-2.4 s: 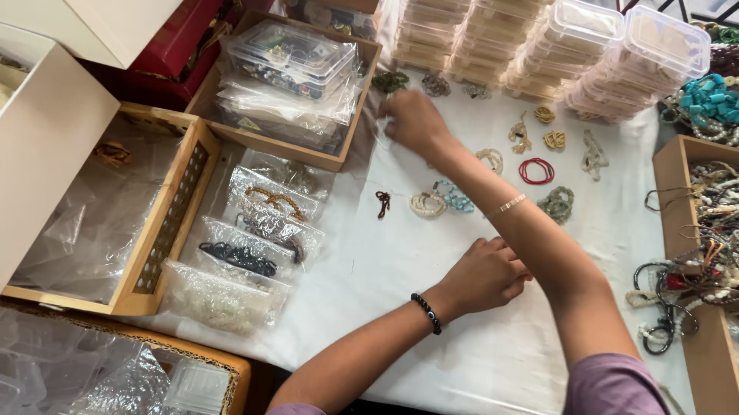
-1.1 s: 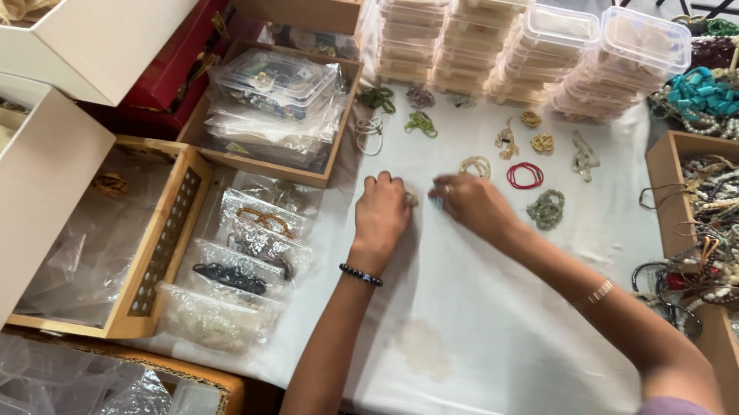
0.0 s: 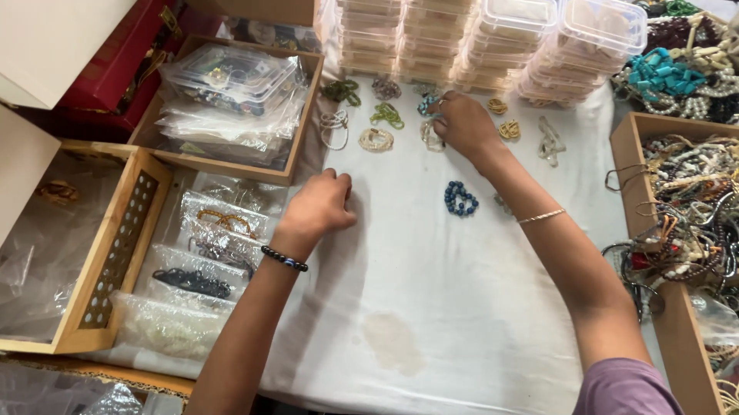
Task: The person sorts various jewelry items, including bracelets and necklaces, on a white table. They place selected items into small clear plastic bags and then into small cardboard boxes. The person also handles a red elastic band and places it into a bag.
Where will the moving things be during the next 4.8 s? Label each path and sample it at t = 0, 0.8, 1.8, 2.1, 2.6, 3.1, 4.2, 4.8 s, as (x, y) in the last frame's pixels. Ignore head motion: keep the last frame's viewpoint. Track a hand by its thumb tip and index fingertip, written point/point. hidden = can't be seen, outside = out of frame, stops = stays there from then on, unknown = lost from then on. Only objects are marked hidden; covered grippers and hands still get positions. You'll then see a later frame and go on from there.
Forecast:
red coiled bracelet: (494, 165) (494, 165) (484, 156) (484, 157) (409, 159) (364, 167) stops
dark blue bead strand: (461, 198) (396, 168) (316, 160) stops
left hand: (348, 209)/(344, 194) (321, 191)/(323, 180) (335, 191)/(334, 184) (336, 189)/(332, 183) (336, 187)/(333, 182) (340, 190)/(339, 184) (364, 201)/(365, 194) (533, 213)/(529, 194)
right hand: (437, 123)/(429, 113) (395, 175)/(386, 164) (488, 170)/(494, 165) (490, 172)/(496, 166) (405, 157)/(408, 155) (434, 160)/(429, 152) (567, 119)/(547, 130) outside

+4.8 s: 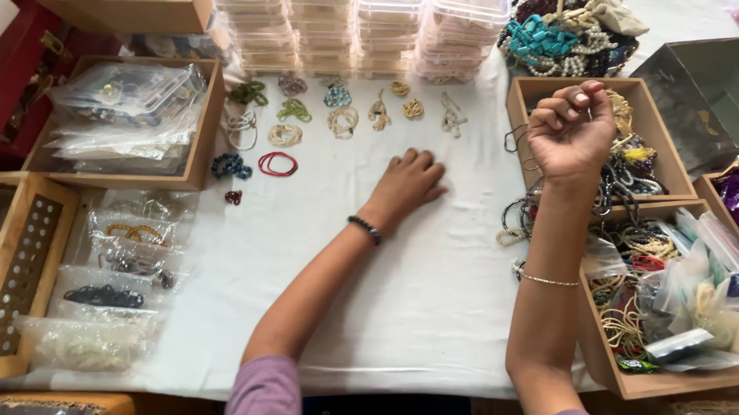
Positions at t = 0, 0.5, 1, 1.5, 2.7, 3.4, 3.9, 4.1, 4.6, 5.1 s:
grey-green bead strand: hidden hidden (335, 160) (330, 165) (399, 181) hidden hidden hidden hidden hidden
flat clear plastic case: (119, 90) (119, 90) (119, 90) (119, 90) (119, 90) (124, 98) (128, 85) (113, 76) (95, 85) (121, 84)
small clear plastic bag: hidden hidden hidden hidden hidden hidden hidden hidden (133, 118) (69, 101)
left hand: (443, 190)/(437, 173) (327, 151)/(323, 146) (338, 175)/(336, 150) (327, 170)/(326, 151) (317, 153)/(315, 143) (153, 141)/(139, 135) (154, 139)/(146, 134) (130, 116)/(132, 117) (92, 108)/(90, 107) outside
right hand: (595, 82)/(597, 93) (617, 70)/(616, 85) (635, 63)/(607, 84) (374, 161)/(348, 171) (398, 163)/(380, 160) (152, 133)/(156, 91) (151, 74)/(161, 66) (134, 52)/(149, 57) (119, 66)/(137, 71) (135, 104)/(146, 98)

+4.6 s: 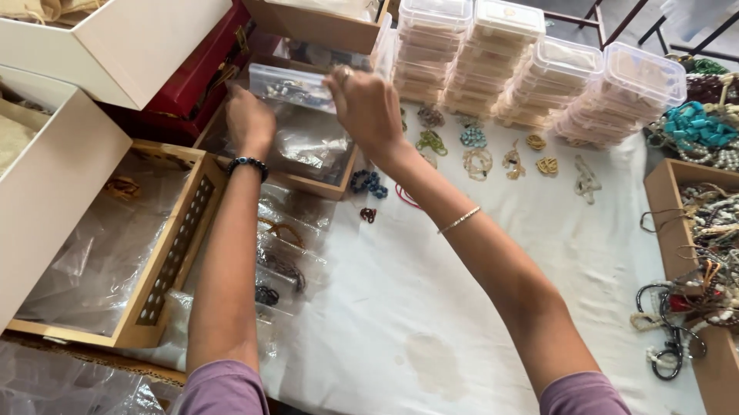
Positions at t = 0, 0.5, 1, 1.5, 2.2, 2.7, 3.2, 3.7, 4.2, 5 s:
grey-green bead strand: hidden hidden hidden (595, 243) (615, 255) (574, 249) (584, 206) (585, 222) (550, 248) (518, 245)
flat clear plastic case: (294, 88) (312, 90) (317, 108) stops
small clear plastic bag: (283, 115) (278, 100) (494, 206) (496, 240) (495, 238) (490, 241) (547, 240) (536, 245) (545, 243) (554, 209)
left hand: (254, 101)/(250, 98) (218, 42)/(223, 37) (484, 148)/(472, 137) (520, 295)/(514, 277) (540, 275)/(525, 266) (524, 250)/(521, 239) (535, 220)/(527, 237) (542, 208)/(554, 213) (553, 197)/(560, 211) (514, 254)/(521, 236)
right hand: (326, 76)/(333, 82) (320, 111)/(325, 105) (493, 201)/(491, 211) (612, 214)/(575, 211) (616, 241)/(589, 221) (565, 259)/(551, 236) (570, 223)/(559, 199) (584, 250)/(560, 212) (578, 257)/(572, 226) (575, 218)/(605, 182)

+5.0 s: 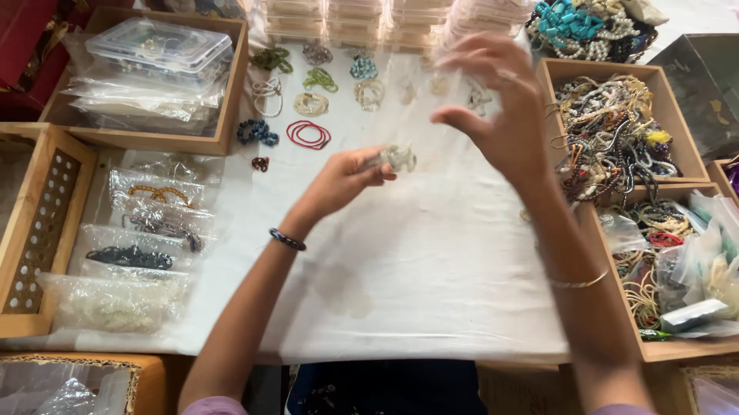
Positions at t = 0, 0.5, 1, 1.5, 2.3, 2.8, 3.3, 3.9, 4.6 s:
grey-green bead strand: (396, 158) (424, 153) (428, 155) (430, 168) (416, 154) (418, 158) (419, 157) (417, 153) (419, 150)
small clear plastic bag: (421, 115) (432, 106) (409, 113) (413, 130) (425, 186) (420, 180) (421, 173) (420, 168) (422, 166)
left hand: (391, 167)/(400, 149) (399, 143)/(415, 134) (401, 165)/(417, 150) (412, 181)/(421, 152) (384, 166)/(394, 166) (391, 217)/(391, 214) (392, 186)/(394, 173) (407, 200)/(404, 189) (397, 189)/(396, 188)
right hand: (428, 116)/(441, 72) (436, 153)/(434, 124) (447, 146)/(451, 128) (454, 137)/(459, 130) (450, 188)/(448, 180) (458, 204)/(457, 199) (452, 190)/(455, 179) (441, 184)/(438, 182) (446, 192)/(443, 178)

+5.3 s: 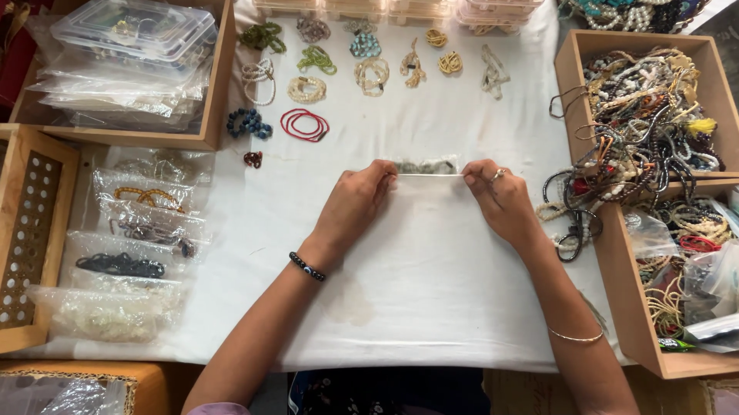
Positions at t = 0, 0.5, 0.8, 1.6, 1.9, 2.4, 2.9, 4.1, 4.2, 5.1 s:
grey-green bead strand: (426, 168) (431, 177) (411, 182) (117, 204) (129, 179) stops
cream bead necklace with dark clasp: (372, 76) (372, 76) (372, 76) (372, 76) (372, 76) (372, 76) (369, 82) (409, 164) (407, 165) (419, 156)
small clear plastic bag: (427, 173) (431, 180) (412, 181) (122, 201) (133, 180) stops
left hand: (395, 181)/(393, 176) (407, 198)/(404, 178) (393, 176)/(392, 162) (340, 141)/(361, 136) (332, 142)/(352, 139) (352, 157)/(367, 154) (363, 102)/(359, 88) (403, 175)/(404, 127) (415, 181)/(416, 133) (407, 164)/(374, 124)
right hand: (470, 175)/(469, 174) (459, 166)/(465, 163) (443, 185)/(440, 168) (170, 182)/(178, 185) (188, 172)/(194, 173) (418, 170)/(412, 172) (411, 176)/(405, 169) (410, 179)/(413, 159) (406, 180)/(412, 173) (439, 168)/(438, 158)

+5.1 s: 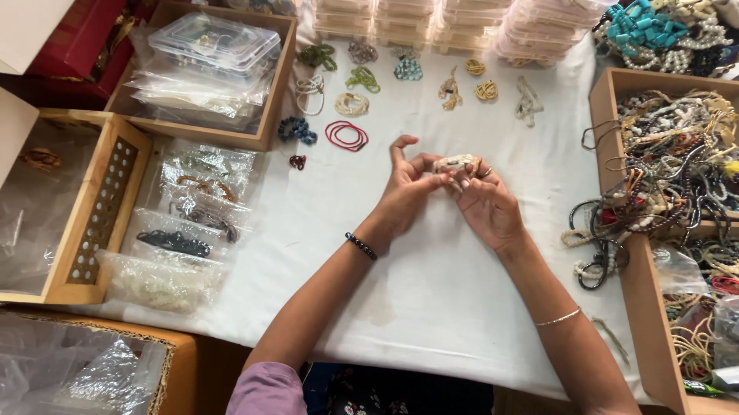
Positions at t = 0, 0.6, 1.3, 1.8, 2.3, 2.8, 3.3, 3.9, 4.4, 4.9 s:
cream bead necklace with dark clasp: (456, 168) (451, 179) (440, 190) (439, 191) (439, 190) (438, 191) (440, 190) (439, 192) stops
amber bead bundle: (40, 160) (40, 160) (40, 160) (40, 160) (40, 160) (47, 146) (53, 131) hidden hidden hidden
loose clear plastic bag: hidden hidden outside (36, 198) (20, 215) (57, 178) (35, 124) (27, 208) stops
left hand: (443, 176)/(415, 138) (440, 191)/(449, 164) (304, 167)/(298, 179) (75, 201)/(18, 187) (31, 212)/outside (46, 129)/(42, 130) (39, 112)/(24, 120) (46, 140)/(44, 145) outside (5, 174)/outside
right hand: (474, 181)/(474, 172) (453, 189)/(451, 180) (457, 179)/(457, 172) (451, 188)/(449, 178) (445, 189)/(444, 180) (443, 189)/(441, 180) (444, 193)/(441, 184) stops

